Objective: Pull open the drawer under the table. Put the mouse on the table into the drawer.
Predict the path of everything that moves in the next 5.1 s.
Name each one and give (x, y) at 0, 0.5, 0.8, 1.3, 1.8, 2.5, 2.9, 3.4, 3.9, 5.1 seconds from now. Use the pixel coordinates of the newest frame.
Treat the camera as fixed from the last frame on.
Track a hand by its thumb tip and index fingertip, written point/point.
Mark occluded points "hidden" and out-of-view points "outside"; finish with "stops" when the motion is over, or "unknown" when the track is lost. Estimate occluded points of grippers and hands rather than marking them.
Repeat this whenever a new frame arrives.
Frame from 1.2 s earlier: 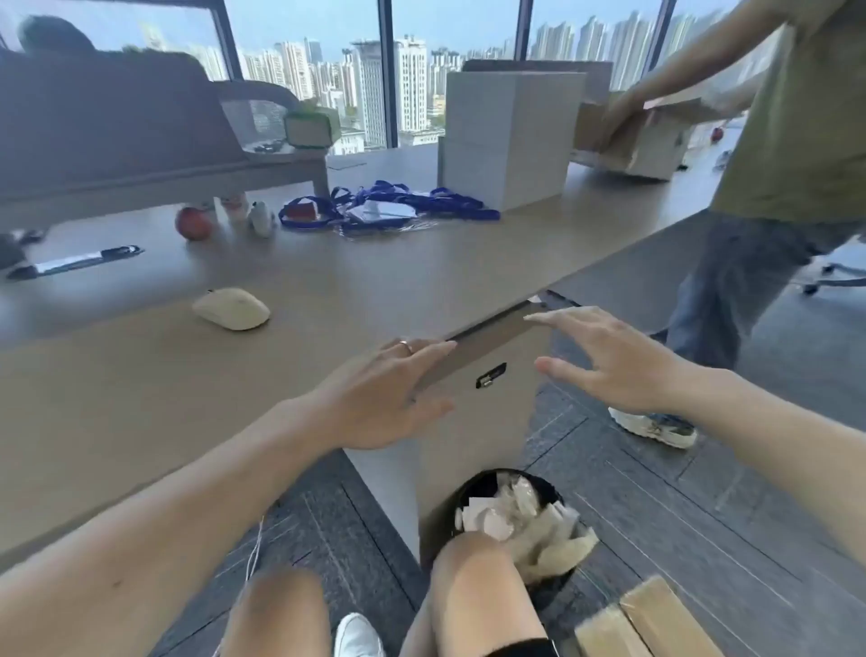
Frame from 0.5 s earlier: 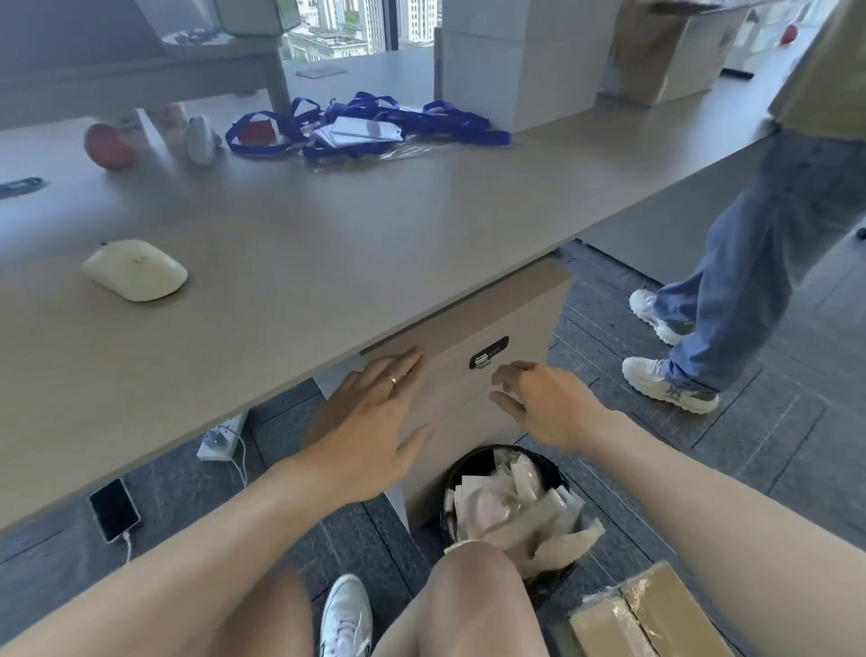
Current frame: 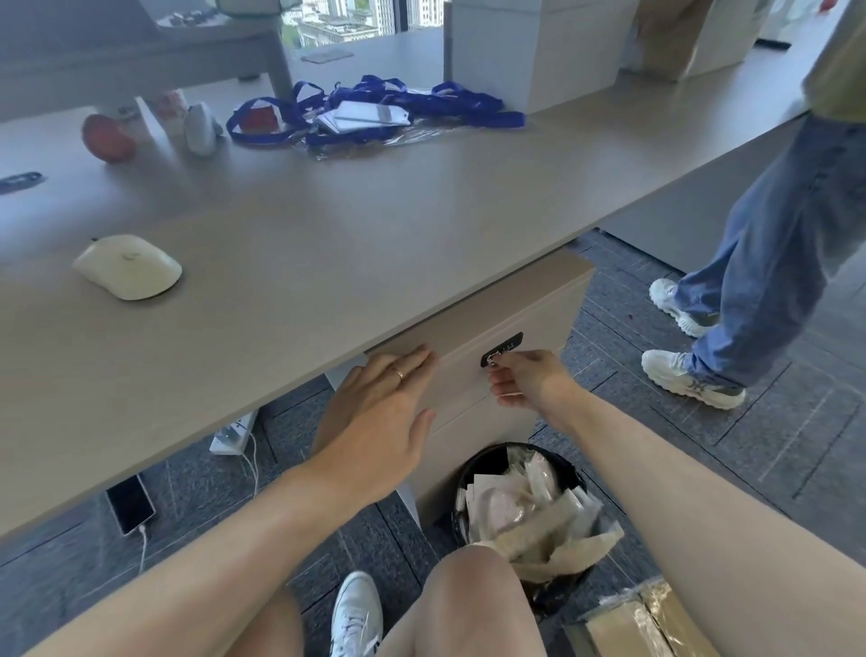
beige wooden drawer with black lock: (492, 347) (527, 391) (548, 420) (561, 430) (561, 423) (528, 421) stops
cream computer mouse: (129, 267) (129, 267) (129, 267) (129, 267) (129, 267) (129, 267) (109, 262) (108, 270) (239, 253) (597, 391)
left hand: (435, 405)/(435, 348) (420, 384)/(436, 348) (439, 407)/(435, 348) (464, 430)/(438, 350) (489, 461)/(447, 355) (50, 380)/(40, 294) outside outside outside (484, 451)/(447, 336)
right hand: (498, 359)/(488, 370) (554, 417)/(542, 433) (628, 485)/(612, 502) (678, 531)/(657, 549) (690, 518)/(670, 540) (336, 301)/(362, 308) (50, 298)/(46, 230) (87, 288)/(62, 255) (246, 281)/(216, 240) (576, 409)/(562, 357)

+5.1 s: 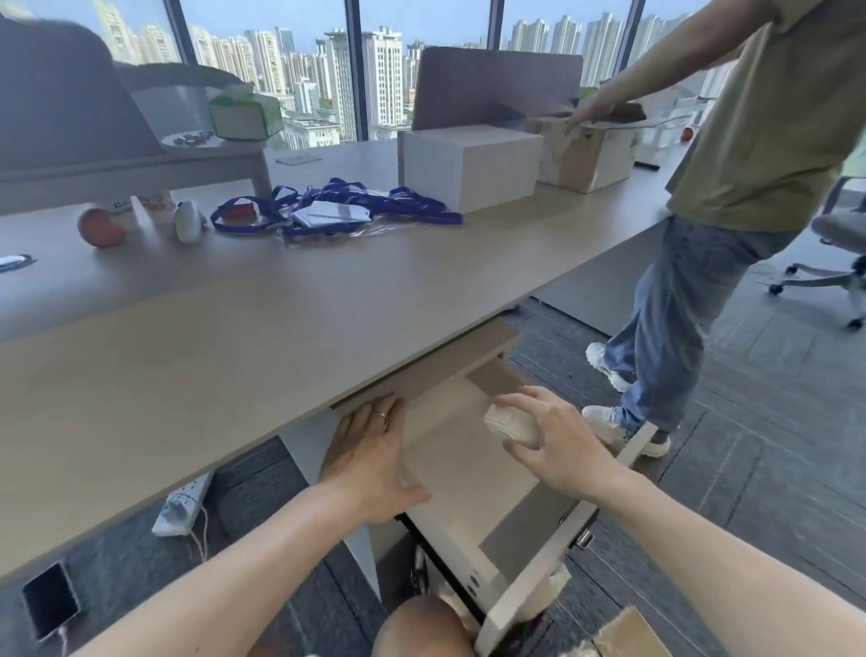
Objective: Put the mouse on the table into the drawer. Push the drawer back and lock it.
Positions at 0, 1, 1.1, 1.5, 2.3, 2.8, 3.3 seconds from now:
beige wooden drawer with black lock: (498, 499) (498, 499) (498, 499) (498, 499) (515, 490) (498, 466) (466, 425)
cream computer mouse: (513, 424) (478, 438) (475, 433) (476, 433) (511, 496) (511, 496) hidden
left hand: (435, 486)/(403, 390) (437, 473)/(408, 385) (437, 472)/(406, 385) (439, 474)/(408, 384) (451, 499)/(390, 403) (450, 480)/(378, 404) (406, 473)/(381, 422)
right hand: (506, 445)/(494, 404) (499, 467)/(477, 430) (494, 463)/(473, 425) (488, 465)/(475, 421) (574, 497)/(619, 472) (543, 465)/(571, 450) (466, 402)/(492, 391)

